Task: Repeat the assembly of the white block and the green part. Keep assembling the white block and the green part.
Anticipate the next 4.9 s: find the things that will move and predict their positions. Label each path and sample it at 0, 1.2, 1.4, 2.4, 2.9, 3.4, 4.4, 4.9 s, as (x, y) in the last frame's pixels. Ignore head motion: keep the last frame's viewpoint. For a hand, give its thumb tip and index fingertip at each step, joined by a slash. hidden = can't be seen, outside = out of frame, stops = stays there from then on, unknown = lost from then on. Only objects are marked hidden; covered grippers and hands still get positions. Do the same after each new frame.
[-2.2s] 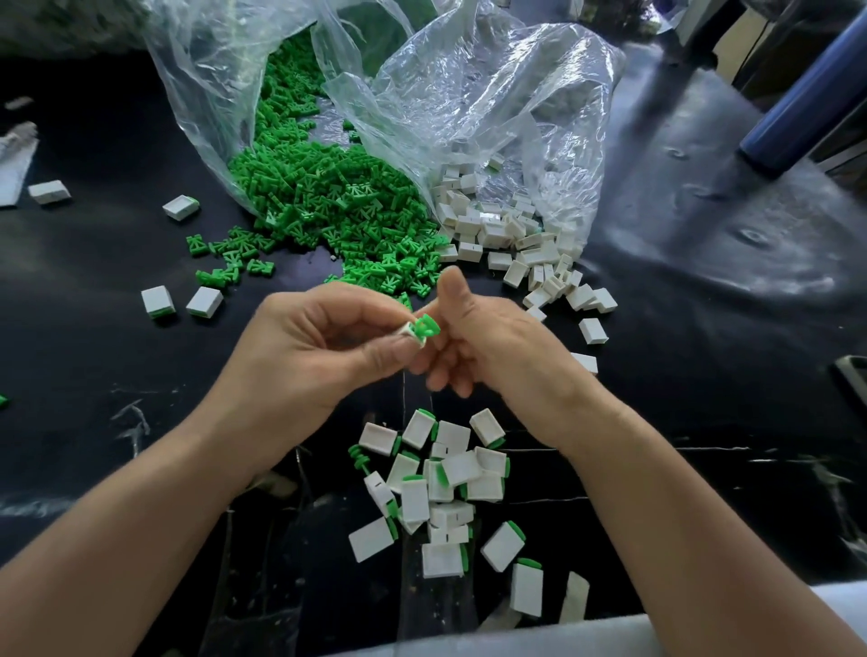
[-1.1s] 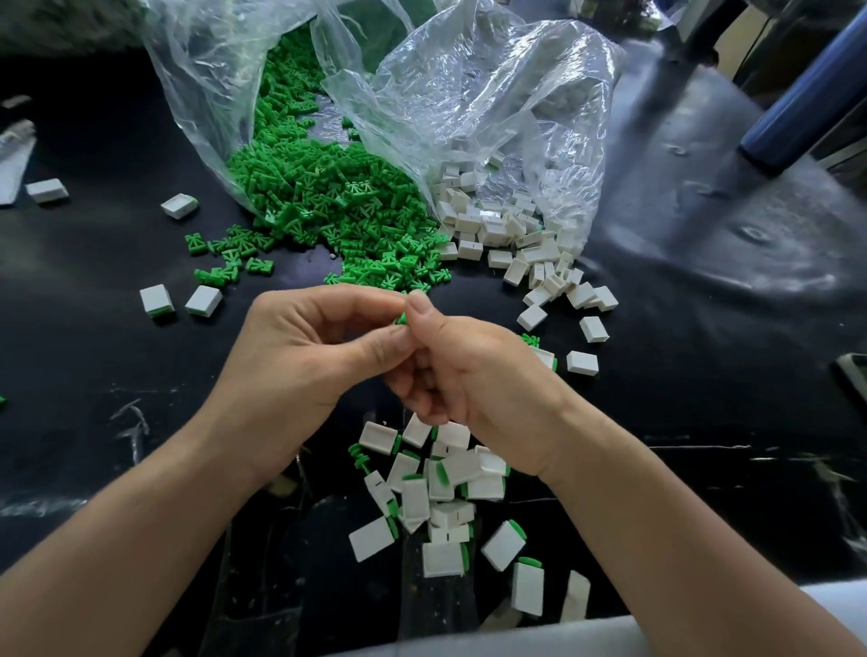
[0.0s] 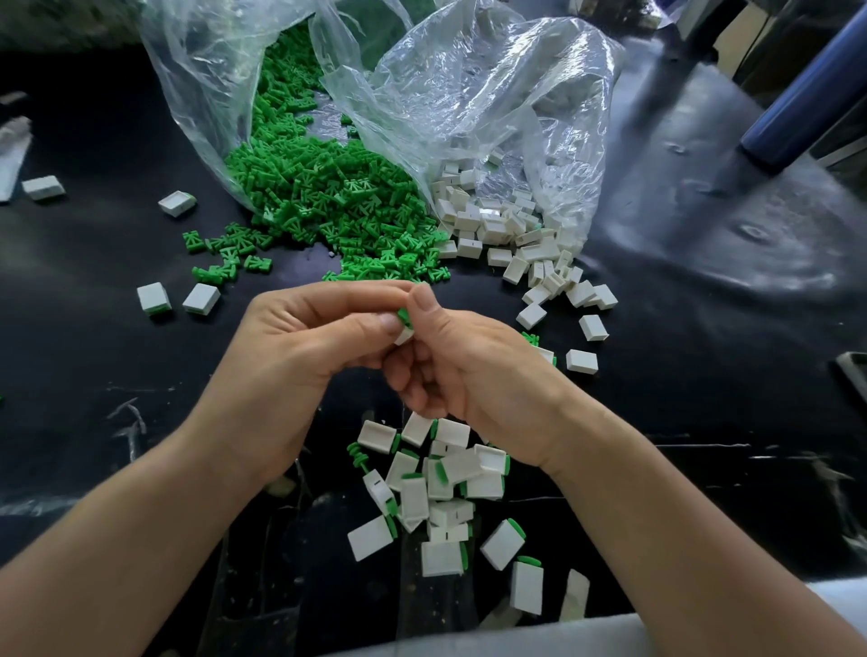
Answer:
white rectangular block: (404, 336) hidden hidden (405, 438) stops
white rectangular block: hidden hidden hidden (507, 288) (415, 319) (387, 316) (391, 328) (396, 332)
left hand: (400, 331)/(435, 310) (394, 348)/(429, 340) (392, 348)/(430, 337) (463, 410)/(476, 394) (416, 341)/(416, 300) (397, 318)/(397, 312) (403, 336)/(411, 320) (410, 341)/(412, 321)
right hand: (411, 292)/(384, 367) (383, 308)/(353, 324) (384, 305)/(343, 333) (513, 287)/(498, 268) (407, 321)/(406, 298) (409, 313)/(394, 263) (417, 303)/(404, 301) (408, 318)/(406, 326)

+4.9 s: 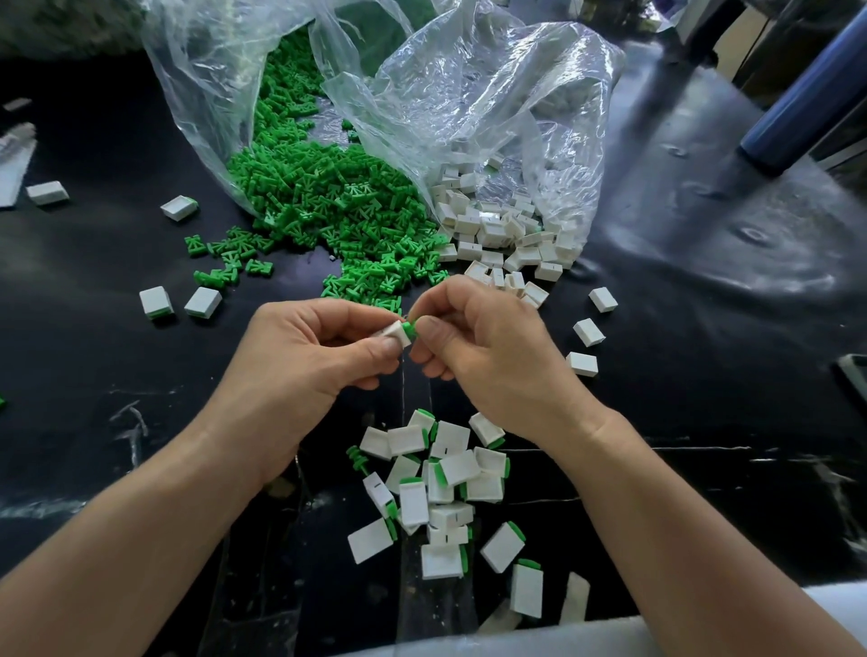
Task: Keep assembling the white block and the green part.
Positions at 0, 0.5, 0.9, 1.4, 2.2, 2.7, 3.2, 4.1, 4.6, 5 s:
white rectangular block: (396, 335) (396, 334) (393, 331) (394, 347) (401, 333) (406, 323) (406, 340) hidden hidden (430, 377)
green plastic clip: (409, 329) (401, 330) (402, 328) (404, 327) (408, 324) (417, 319) (402, 324) hidden hidden (438, 364)
white rectangular block: hidden hidden hidden hidden (508, 325) (508, 325) (508, 325) (508, 325) (508, 325) (470, 322)
left hand: (409, 343)/(412, 324) (405, 339)/(412, 328) (403, 340)/(411, 346) (419, 359)/(423, 364) (415, 348)/(434, 331) (431, 345)/(444, 325) (406, 335)/(442, 325) (406, 349)/(434, 323) (403, 343)/(440, 333) (445, 381)/(458, 348)
right hand: (408, 321)/(405, 329) (401, 320)/(409, 351) (404, 318)/(414, 355) (404, 341)/(417, 363) (413, 291)/(380, 377) (408, 281)/(383, 366) (405, 296)/(379, 366) (389, 306)/(354, 330) (393, 294)/(355, 344) (468, 300)/(481, 289)

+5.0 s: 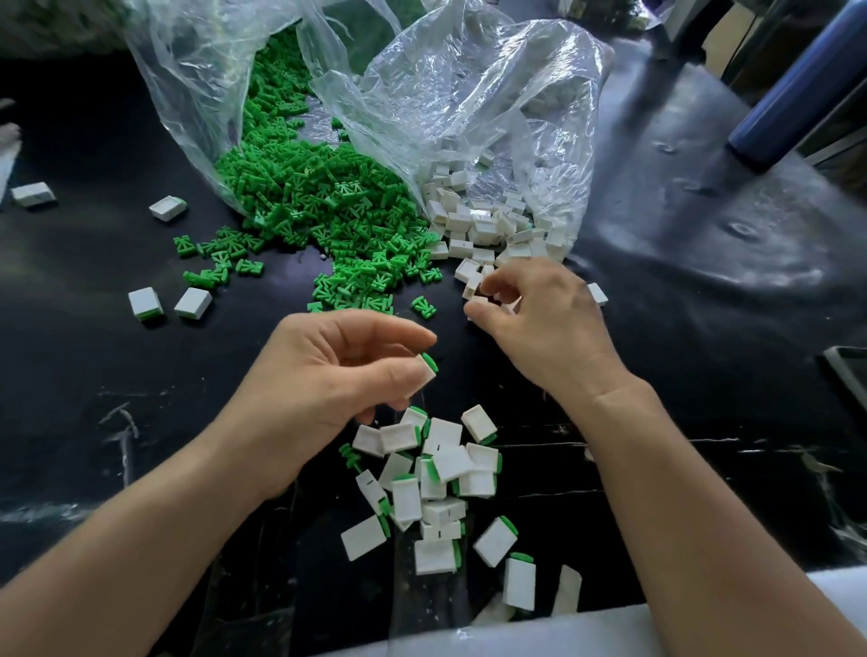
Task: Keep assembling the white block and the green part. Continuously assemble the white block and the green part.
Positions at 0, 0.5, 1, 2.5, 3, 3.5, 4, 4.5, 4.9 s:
white rectangular block: (421, 374) (444, 403) stops
green plastic clip: (429, 362) (448, 387) stops
white rectangular block: (459, 319) (418, 316) (393, 334) (387, 336) (386, 335) (392, 370) (389, 336) (388, 363) (393, 319)
green plastic clip: (424, 307) (424, 307) (424, 307) (403, 328) (397, 332) (398, 335) (398, 338) (395, 361) (410, 316)
left hand: (435, 378)/(449, 345) (417, 359)/(417, 296) (401, 345)/(412, 327) (409, 351)/(402, 335) (400, 337)/(399, 339) (408, 380)/(403, 380) (404, 349)/(401, 346) (407, 376)/(400, 374) (407, 339)/(411, 331)
right hand: (460, 298)/(473, 287) (410, 316)/(415, 323) (424, 302)/(424, 264) (399, 326)/(396, 321) (398, 323)/(400, 353) (398, 358)/(414, 371) (400, 328)/(413, 366) (396, 352)/(414, 373) (413, 277)/(411, 352)

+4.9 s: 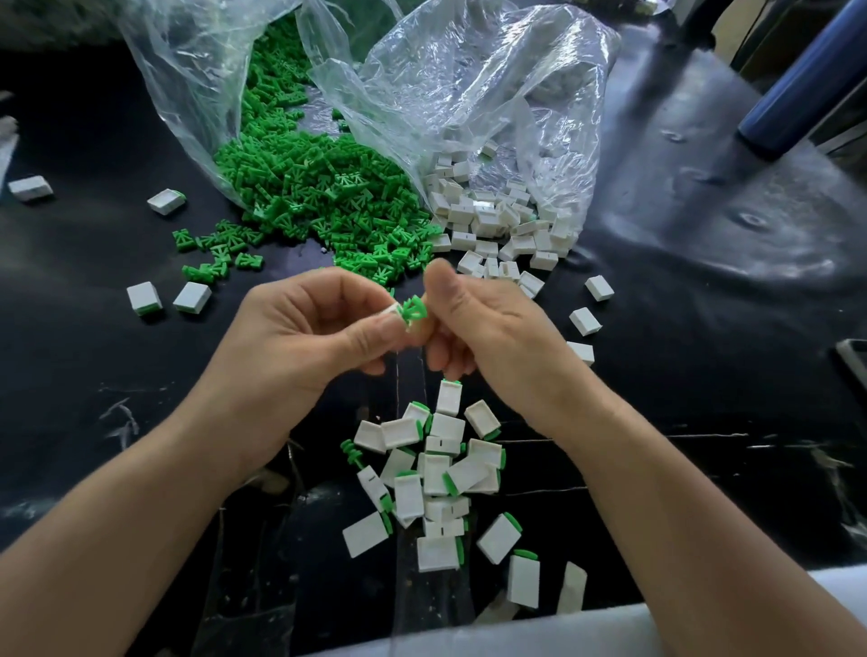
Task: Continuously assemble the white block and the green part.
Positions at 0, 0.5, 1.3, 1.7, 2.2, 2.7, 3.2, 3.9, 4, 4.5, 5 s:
white rectangular block: (394, 313) (396, 321) (398, 334) (396, 347) (396, 346) (397, 345) (403, 330) (438, 468) stops
green plastic clip: (412, 310) (395, 320) (399, 312) hidden hidden hidden (407, 311) (461, 465) stops
white rectangular block: (493, 306) (493, 306) (493, 306) (493, 306) (493, 306) (493, 306) (482, 299) (471, 292) (428, 312) (369, 319) (374, 321)
left hand: (408, 333)/(412, 325) (414, 343)/(425, 334) (397, 325)/(426, 319) (391, 340)/(420, 330) (391, 350)/(419, 343) (403, 348)/(429, 336) (400, 334)/(424, 311) (416, 344)/(424, 327) (407, 332)/(404, 306) (383, 319)/(375, 308) (385, 323)/(377, 307)
right hand: (415, 270)/(413, 347) (398, 291)/(374, 374) (387, 288)/(370, 356) (383, 295)/(374, 376) (374, 309)/(372, 359) (383, 294)/(360, 362) (425, 262)/(427, 336) (459, 294)/(456, 277) (418, 318)/(414, 293) (378, 325)/(368, 261) (403, 327)/(378, 293)

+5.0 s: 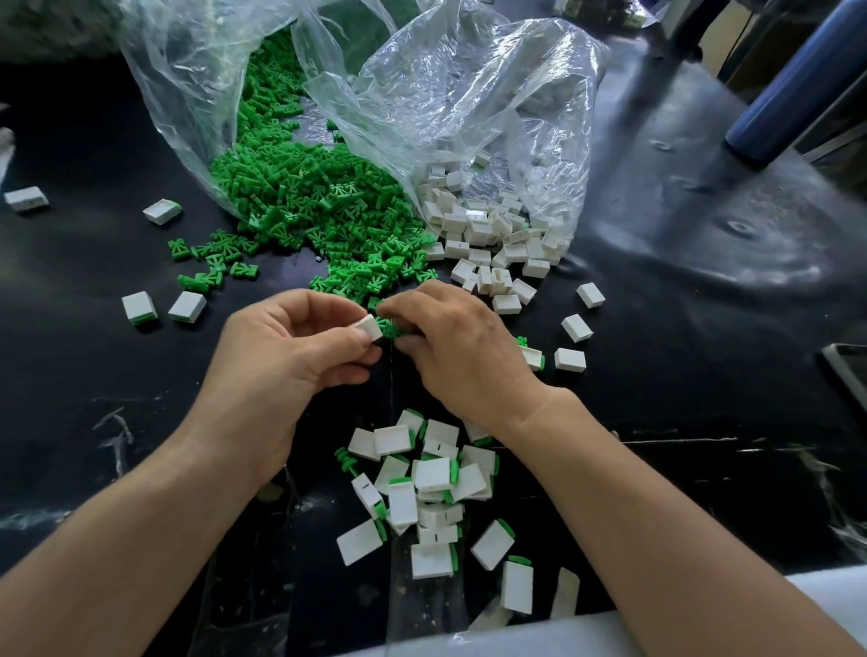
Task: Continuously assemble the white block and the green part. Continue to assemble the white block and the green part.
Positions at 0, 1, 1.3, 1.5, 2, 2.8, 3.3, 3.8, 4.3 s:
white rectangular block: (367, 329) (359, 332) (374, 330) (378, 332) (375, 337) (380, 347) (381, 384) (390, 333) (392, 338)
green plastic clip: hidden (412, 306) (398, 309) (391, 316) (395, 328) (393, 342) (400, 335) (409, 327) (399, 336)
left hand: (379, 331)/(371, 315) (392, 351)/(381, 323) (392, 346)/(391, 328) (395, 348)/(402, 326) (397, 356)/(399, 336) (394, 359)/(399, 343) (392, 398)/(404, 394) (394, 350)/(406, 329) (400, 351)/(419, 334)
right hand: (397, 334)/(372, 301) (403, 308)/(396, 304) (398, 308)/(391, 311) (392, 315)/(389, 323) (394, 327)/(396, 338) (391, 341)/(410, 367) (391, 376)/(407, 385) (416, 282)/(380, 369) (378, 293)/(369, 369)

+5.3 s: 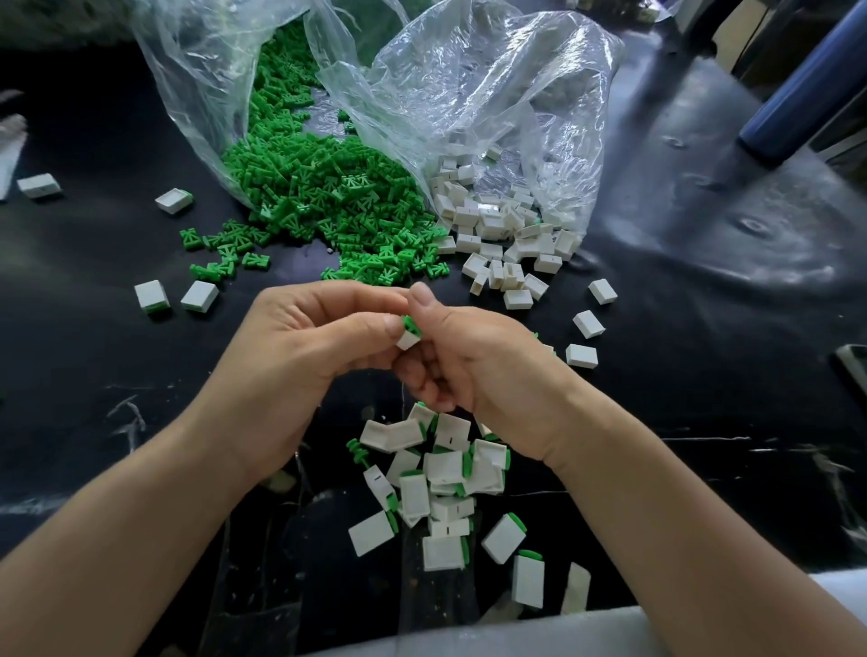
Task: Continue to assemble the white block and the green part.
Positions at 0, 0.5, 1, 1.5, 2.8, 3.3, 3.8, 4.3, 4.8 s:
white rectangular block: (408, 340) (418, 356) (430, 373) (442, 391) (473, 420) stops
green plastic clip: (410, 324) (424, 340) (439, 357) (455, 376) hidden hidden hidden (469, 402) (469, 402)
white rectangular block: hidden hidden hidden hidden (354, 306) (357, 307) (375, 323) (389, 326) (390, 322)
green plastic clip: hidden hidden hidden (394, 297) (394, 297) (406, 303) (429, 319) (403, 316) (410, 309)
left hand: (401, 328)/(426, 331) (402, 336)/(430, 324) (417, 346)/(435, 327) (459, 389)/(471, 367) (366, 300)/(362, 280) (364, 302)/(364, 281) (392, 332)/(390, 308) (403, 338)/(412, 325) (407, 336)/(405, 320)
right hand: (396, 286)/(377, 351) (387, 301)/(361, 332) (397, 293)/(357, 327) (488, 273)/(479, 237) (404, 305)/(401, 273) (401, 314)/(393, 294) (427, 292)/(418, 301) (398, 294)/(401, 310) (414, 301)/(405, 302)

